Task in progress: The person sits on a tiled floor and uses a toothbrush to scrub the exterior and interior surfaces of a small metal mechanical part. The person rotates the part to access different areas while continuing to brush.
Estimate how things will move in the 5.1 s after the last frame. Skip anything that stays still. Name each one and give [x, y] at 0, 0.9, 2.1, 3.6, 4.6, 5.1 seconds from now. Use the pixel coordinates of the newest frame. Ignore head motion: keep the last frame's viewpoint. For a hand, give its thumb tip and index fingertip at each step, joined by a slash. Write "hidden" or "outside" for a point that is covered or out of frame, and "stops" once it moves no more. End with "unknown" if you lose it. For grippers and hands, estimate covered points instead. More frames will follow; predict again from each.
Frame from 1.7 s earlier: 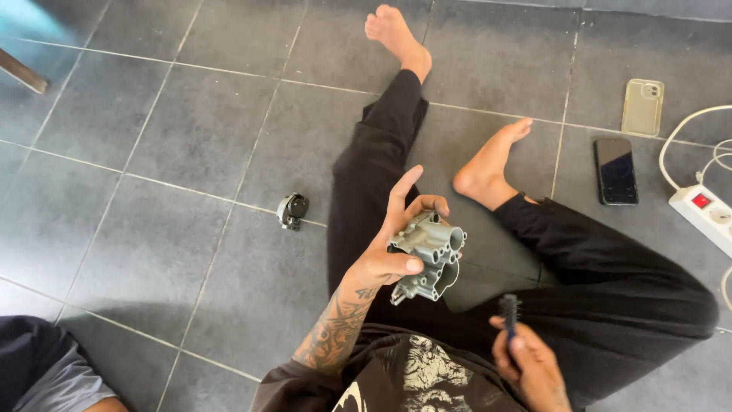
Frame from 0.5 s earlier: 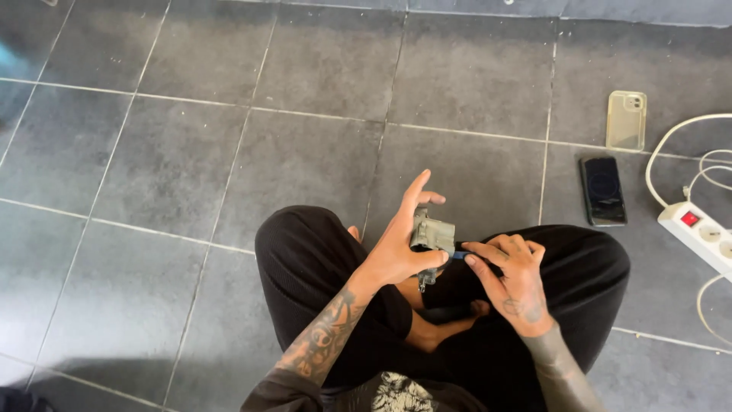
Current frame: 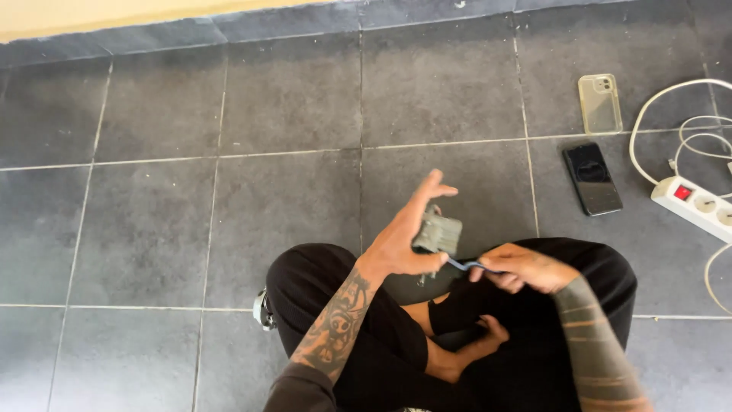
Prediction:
gray metal carburetor body: [439, 236] [399, 174] [391, 176] [407, 188] [402, 185] [404, 184]
blue toothbrush with dark bristles: [486, 268] [449, 154] [456, 156] [437, 171] [438, 169] [444, 165]
left hand: [447, 256]/[443, 178] [394, 151]/[399, 140] [400, 183]/[383, 139] [423, 203]/[398, 167] [415, 198]/[395, 160] [416, 197]/[403, 161]
right hand: [480, 257]/[483, 278] [444, 147]/[447, 161] [442, 154]/[453, 171] [421, 176]/[430, 177] [426, 172]/[439, 173] [432, 169]/[441, 172]

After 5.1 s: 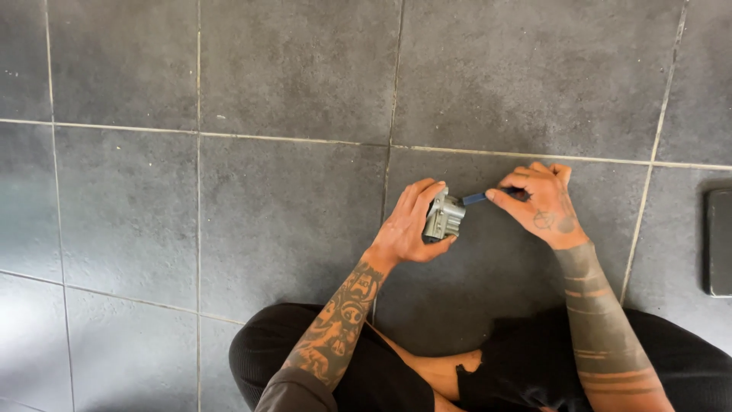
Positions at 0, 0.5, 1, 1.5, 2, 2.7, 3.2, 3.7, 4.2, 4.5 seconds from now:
gray metal carburetor body: [443, 217] [432, 205] [438, 215] [433, 219] [432, 220] [435, 218] [447, 218] [449, 215] [450, 215] [443, 207]
blue toothbrush with dark bristles: [507, 192] [498, 192] [494, 198] [486, 204] [481, 210] [496, 197] [494, 202] [524, 189] [499, 190] [503, 183]
left hand: [456, 238]/[446, 185] [429, 214]/[434, 169] [436, 219]/[445, 182] [432, 223]/[441, 193] [431, 224]/[441, 194] [434, 225]/[442, 194] [447, 222]/[449, 190] [450, 221]/[449, 191] [450, 216]/[449, 183] [441, 204]/[444, 182]
right hand: [487, 196]/[499, 201] [474, 200]/[479, 206] [475, 208]/[475, 203] [464, 216]/[466, 216] [460, 219]/[463, 220] [466, 211]/[468, 201] [465, 204]/[474, 195] [485, 188]/[496, 183] [474, 197]/[476, 191] [476, 190]/[478, 187]

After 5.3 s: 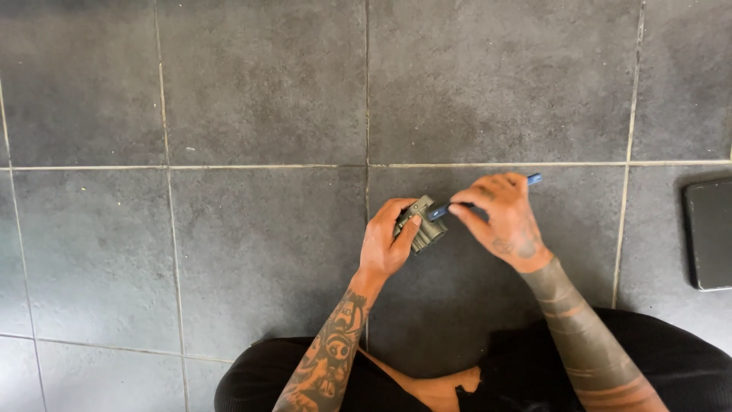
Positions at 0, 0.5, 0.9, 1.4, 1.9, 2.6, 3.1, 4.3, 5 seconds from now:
blue toothbrush with dark bristles: [484, 197] [502, 189] [480, 200] [484, 201] [503, 191] [484, 200] [503, 193] [499, 199] [480, 205]
left hand: [417, 216]/[419, 201] [414, 214]/[416, 204] [410, 211]/[416, 203] [411, 211]/[415, 209] [409, 209]/[413, 206] [425, 219]/[418, 197] [442, 235]/[425, 199] [437, 223]/[422, 200] [445, 253]/[424, 208]
right hand: [456, 201]/[459, 199] [463, 198]/[468, 196] [452, 207]/[454, 203] [454, 205]/[457, 201] [464, 197]/[469, 195] [456, 201]/[461, 198] [463, 194]/[470, 190] [466, 190]/[468, 188] [456, 194]/[460, 191]

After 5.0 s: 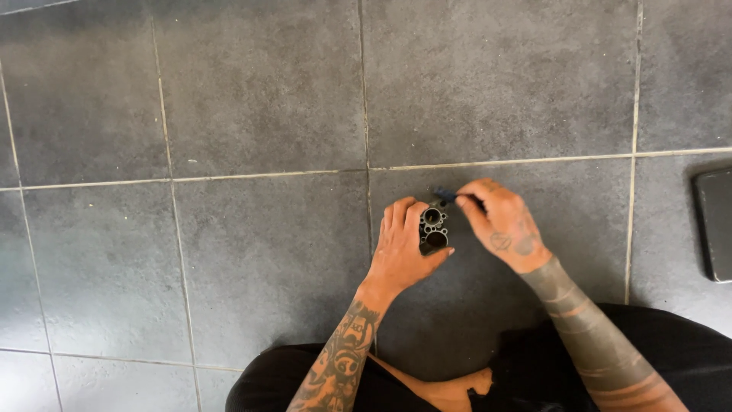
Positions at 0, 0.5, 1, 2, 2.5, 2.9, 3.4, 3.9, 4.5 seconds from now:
blue toothbrush with dark bristles: [484, 206] [504, 205] [498, 214] [472, 218] [485, 223] [483, 221] [472, 220] [494, 224] [497, 202]
left hand: [451, 256]/[427, 211] [440, 255]/[432, 210] [435, 260]/[404, 188] [430, 251]/[416, 204] [426, 251]/[421, 202] [426, 251]/[422, 202] [426, 254]/[421, 203] [424, 253]/[426, 203] [406, 253]/[435, 209]
right hand: [459, 195]/[463, 193] [466, 197]/[470, 194] [463, 204]/[464, 200] [453, 216]/[452, 217] [457, 222]/[462, 229] [447, 216]/[462, 228] [441, 212]/[446, 213] [454, 221]/[450, 218] [465, 211]/[462, 209]

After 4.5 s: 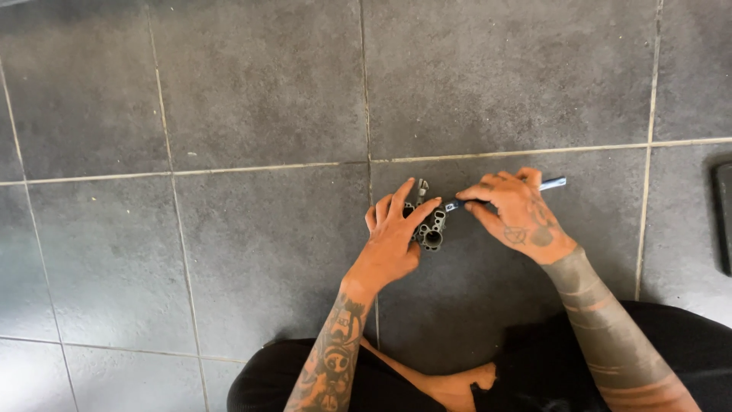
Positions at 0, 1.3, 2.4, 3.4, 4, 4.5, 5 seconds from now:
gray metal carburetor body: [428, 222] [427, 220] [422, 223] [401, 244] [417, 249] [419, 270] [420, 330]
blue toothbrush with dark bristles: [503, 195] [506, 199] [512, 193] [498, 222] [527, 211] [537, 183] [533, 181]
left hand: [409, 246]/[439, 201] [439, 238]/[414, 190] [430, 236]/[404, 210] [413, 252]/[374, 269] [428, 255]/[394, 269] [436, 288]/[394, 311] [388, 369]/[374, 358]
right hand: [470, 203]/[467, 201] [478, 211]/[472, 206] [479, 217]/[469, 207] [483, 241]/[469, 223] [487, 233]/[478, 217] [499, 200]/[493, 187] [500, 197]/[493, 184]

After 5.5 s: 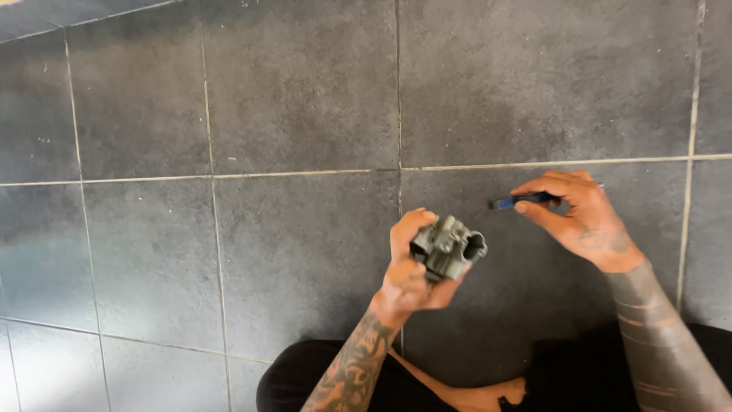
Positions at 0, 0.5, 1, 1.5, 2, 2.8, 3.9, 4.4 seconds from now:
gray metal carburetor body: [447, 248] [462, 286] [477, 298] [468, 280] [475, 289] [452, 270] [434, 272] [442, 271]
blue toothbrush with dark bristles: [546, 196] [565, 190] [557, 192] [532, 248] [541, 253] [548, 257] [563, 250] [521, 299]
left hand: [462, 266]/[431, 259] [473, 314]/[440, 300] [465, 343]/[443, 338] [478, 294]/[439, 294] [480, 311]/[446, 298] [447, 301]/[414, 270] [404, 257]/[426, 242] [423, 262]/[432, 242]
right hand: [518, 205]/[513, 200] [530, 198]/[525, 195] [527, 197]/[521, 195] [502, 252]/[495, 264] [506, 272]/[503, 278] [528, 271]/[508, 270] [549, 261]/[527, 251] [508, 299]/[489, 303]

